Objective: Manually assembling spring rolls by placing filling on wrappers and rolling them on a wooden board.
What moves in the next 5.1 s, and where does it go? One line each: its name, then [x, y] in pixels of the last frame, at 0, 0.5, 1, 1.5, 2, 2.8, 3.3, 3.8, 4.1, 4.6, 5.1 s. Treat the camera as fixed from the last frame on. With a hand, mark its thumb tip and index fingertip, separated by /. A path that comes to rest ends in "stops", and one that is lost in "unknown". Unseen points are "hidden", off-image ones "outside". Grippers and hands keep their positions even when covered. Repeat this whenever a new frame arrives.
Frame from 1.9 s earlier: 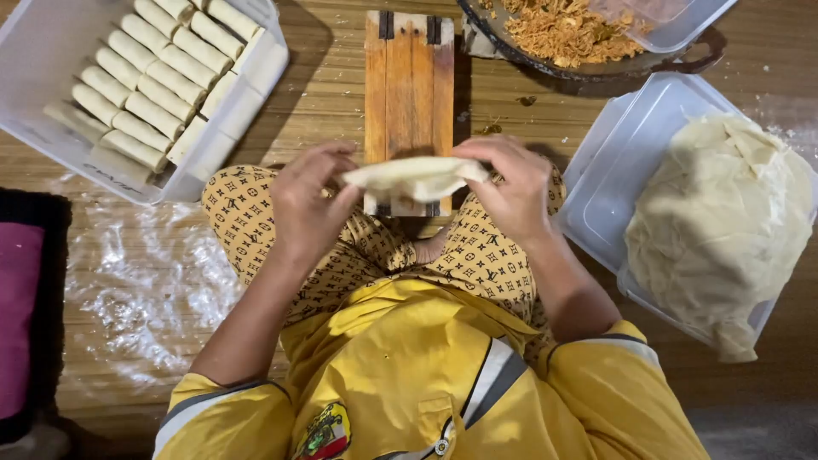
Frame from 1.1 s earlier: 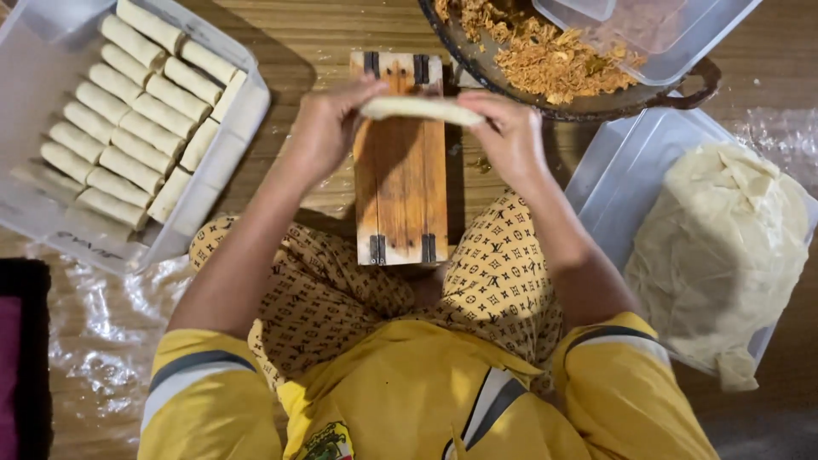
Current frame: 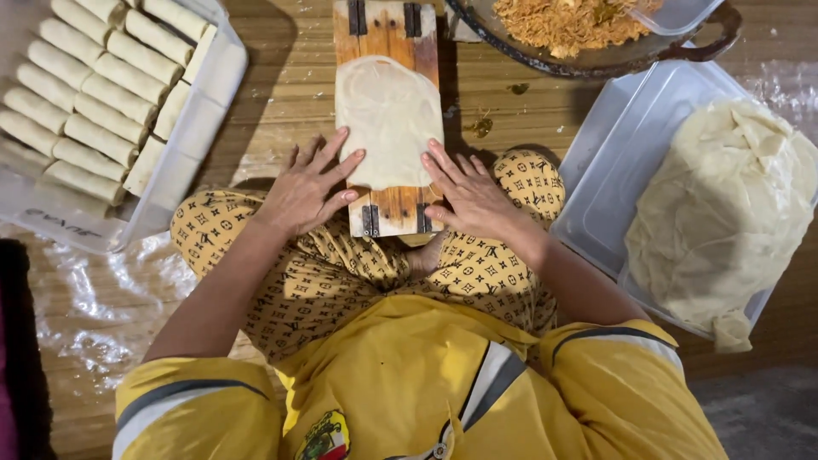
portion of orange shredded filling: hidden hidden hidden hidden hidden hidden hidden [375, 157] [383, 159] [393, 162] [390, 164]
left hand: [358, 195]/[364, 152] [345, 158]/[330, 126] [343, 158]/[332, 135] [338, 159]/[331, 141] [336, 159]/[331, 143] [331, 156]/[326, 143] [320, 159]/[319, 144] [335, 165]/[334, 159] [382, 155]/[378, 141] [380, 157]/[379, 149] [366, 159]/[377, 145]
right hand: [422, 210]/[425, 157] outside outside outside [497, 9]/outside outside [507, 8]/[504, 6] [386, 165]/[366, 144] [392, 151]/[387, 152] [410, 158]/[409, 160] [401, 165]/[398, 155]

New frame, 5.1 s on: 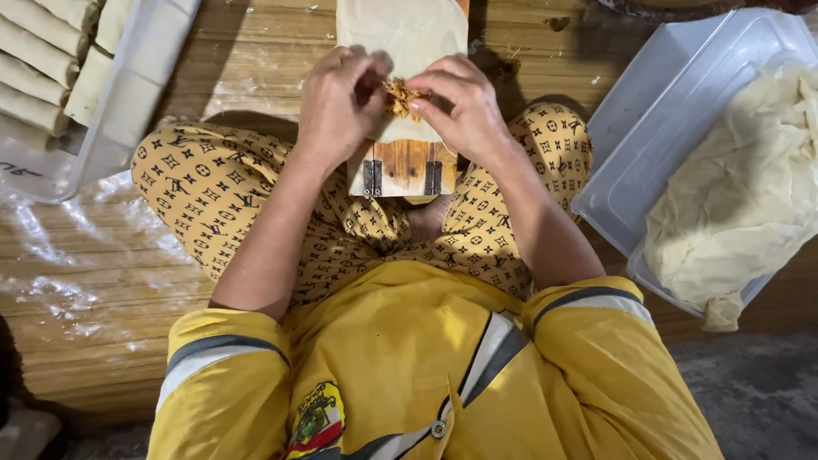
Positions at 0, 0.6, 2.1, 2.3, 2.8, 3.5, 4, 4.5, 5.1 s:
pale spring roll wrapper: [401, 59] [401, 59] [405, 41] [404, 40] [403, 38] [402, 36] [391, 33] [374, 25] [381, 28]
hinged wooden board: [404, 74] [404, 74] [404, 74] [404, 74] [404, 74] [404, 74] [397, 56] [393, 55] [398, 46]
left hand: [371, 88]/[386, 71] [384, 113]/[391, 91] [377, 101]/[387, 91] [391, 105]/[389, 105] [382, 60]/[379, 64] [428, 134]/[425, 82] [411, 126]/[427, 90] [398, 126]/[415, 75] [393, 106]/[367, 47]
right hand: [412, 99]/[409, 87] [405, 113]/[401, 87] [425, 106]/[422, 104] [426, 97]/[429, 93] [429, 81]/[437, 56] [455, 73]/[463, 45] [432, 167]/[452, 124] [414, 171]/[443, 117] [440, 121]/[441, 95]

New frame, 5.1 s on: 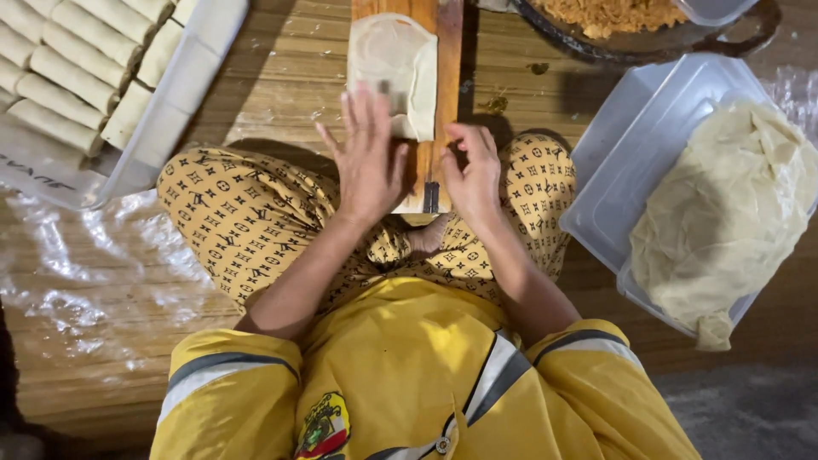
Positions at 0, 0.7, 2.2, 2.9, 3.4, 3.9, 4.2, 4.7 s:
pale spring roll wrapper: [394, 74] [383, 67] [396, 68] [407, 73] [399, 75] [399, 76] [408, 74] [413, 76]
left hand: [403, 139]/[383, 89] [365, 110]/[354, 113] [419, 133]/[398, 88] [403, 129]/[396, 125] [369, 37]/[371, 40] [378, 52]/[376, 27] [364, 21]/[367, 13] [366, 7]/[381, 14]
right hand: [444, 152]/[446, 130] [376, 128]/[377, 126] outside [424, 134]/[429, 122] [408, 68]/[408, 74] [415, 65]/[415, 68] [436, 48]/[435, 43] [454, 60]/[452, 51]

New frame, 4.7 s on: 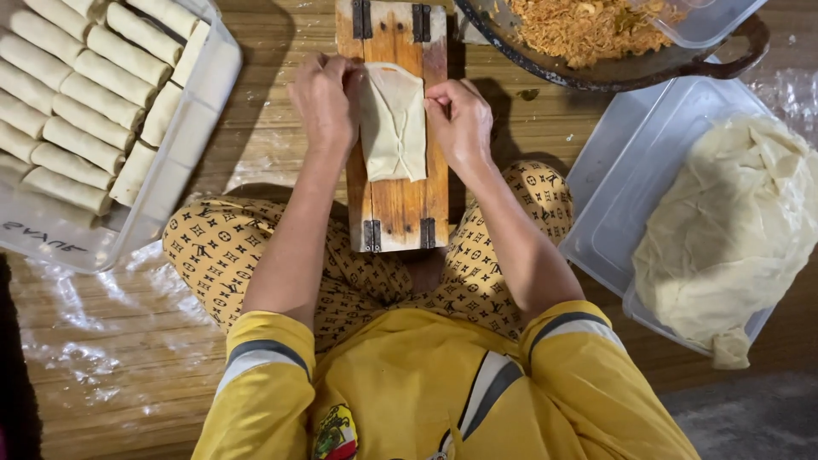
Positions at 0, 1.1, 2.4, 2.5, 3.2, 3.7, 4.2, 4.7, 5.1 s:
pale spring roll wrapper: [394, 121] [399, 131] [393, 117] [392, 113] [397, 104] [396, 81] [391, 53] [393, 36] [382, 186]
left hand: [344, 63]/[359, 67] [402, 103]/[403, 88] [374, 129]/[382, 122] [383, 141]/[389, 128] [391, 118]/[399, 101] [375, 59]/[361, 39] [375, 54]/[370, 29] [372, 33]/[385, 14] [360, 181]/[359, 175]
right hand: [432, 104]/[429, 96] [431, 105]/[426, 110] [416, 127]/[403, 118] [415, 123]/[413, 133] [419, 98]/[413, 102] [419, 71]/[406, 56] [412, 56]/[410, 52] [408, 46]/[396, 22] [401, 188]/[397, 180]

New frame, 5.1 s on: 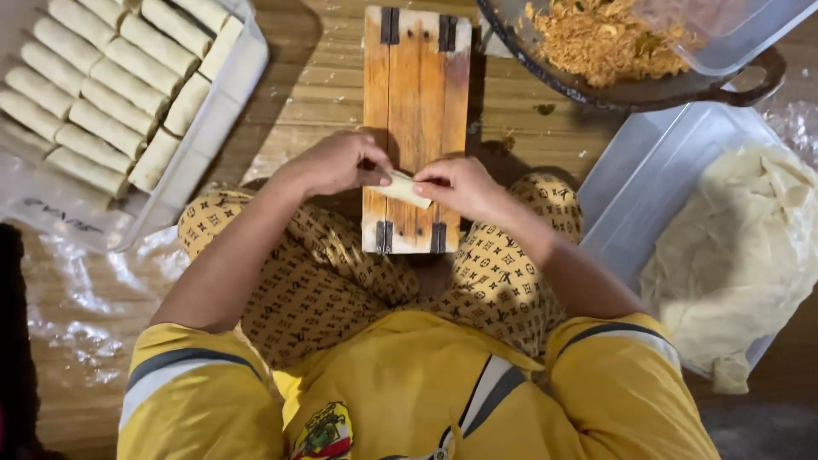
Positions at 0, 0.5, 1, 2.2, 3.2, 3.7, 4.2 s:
pale spring roll wrapper: [403, 189] [399, 190] [392, 192] [395, 173] outside outside hidden
left hand: [382, 183]/[382, 178] [385, 195]/[389, 171] [384, 207]/[391, 154] [348, 128]/[347, 134] outside outside [193, 20]/[166, 13]
right hand: [420, 193]/[417, 185] [392, 203]/[400, 177] [393, 203]/[402, 186] [406, 171]/[400, 161] [383, 195]/[383, 159] [380, 186]/[382, 151] [489, 230]/[489, 214]

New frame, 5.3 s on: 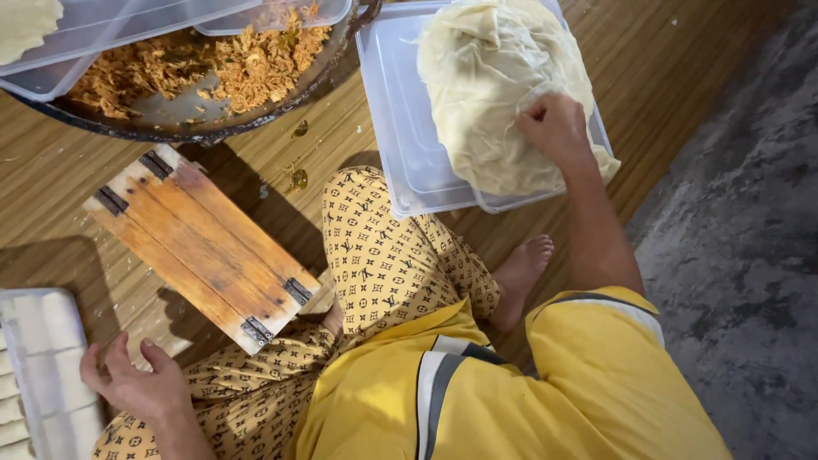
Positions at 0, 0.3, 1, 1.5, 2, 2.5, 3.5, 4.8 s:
pale spring roll wrapper: [511, 92] [514, 96] [536, 135] [591, 144] [713, 74] [68, 156] [106, 357] [127, 403]
left hand: [147, 348]/[130, 339] [145, 345]/[129, 337] [142, 349]/[135, 338] [136, 352]/[130, 342] [172, 305]/[167, 294] [192, 188]/[15, 238] [80, 340]/[78, 346] [55, 435]/[76, 354]
right hand: [525, 124]/[531, 124] [507, 127]/[527, 131] [559, 133]/[562, 118] [637, 115]/[636, 117] [766, 8]/[771, 9] [111, 56]/[76, 48] [76, 366]/[44, 355] [78, 281]/[75, 342]

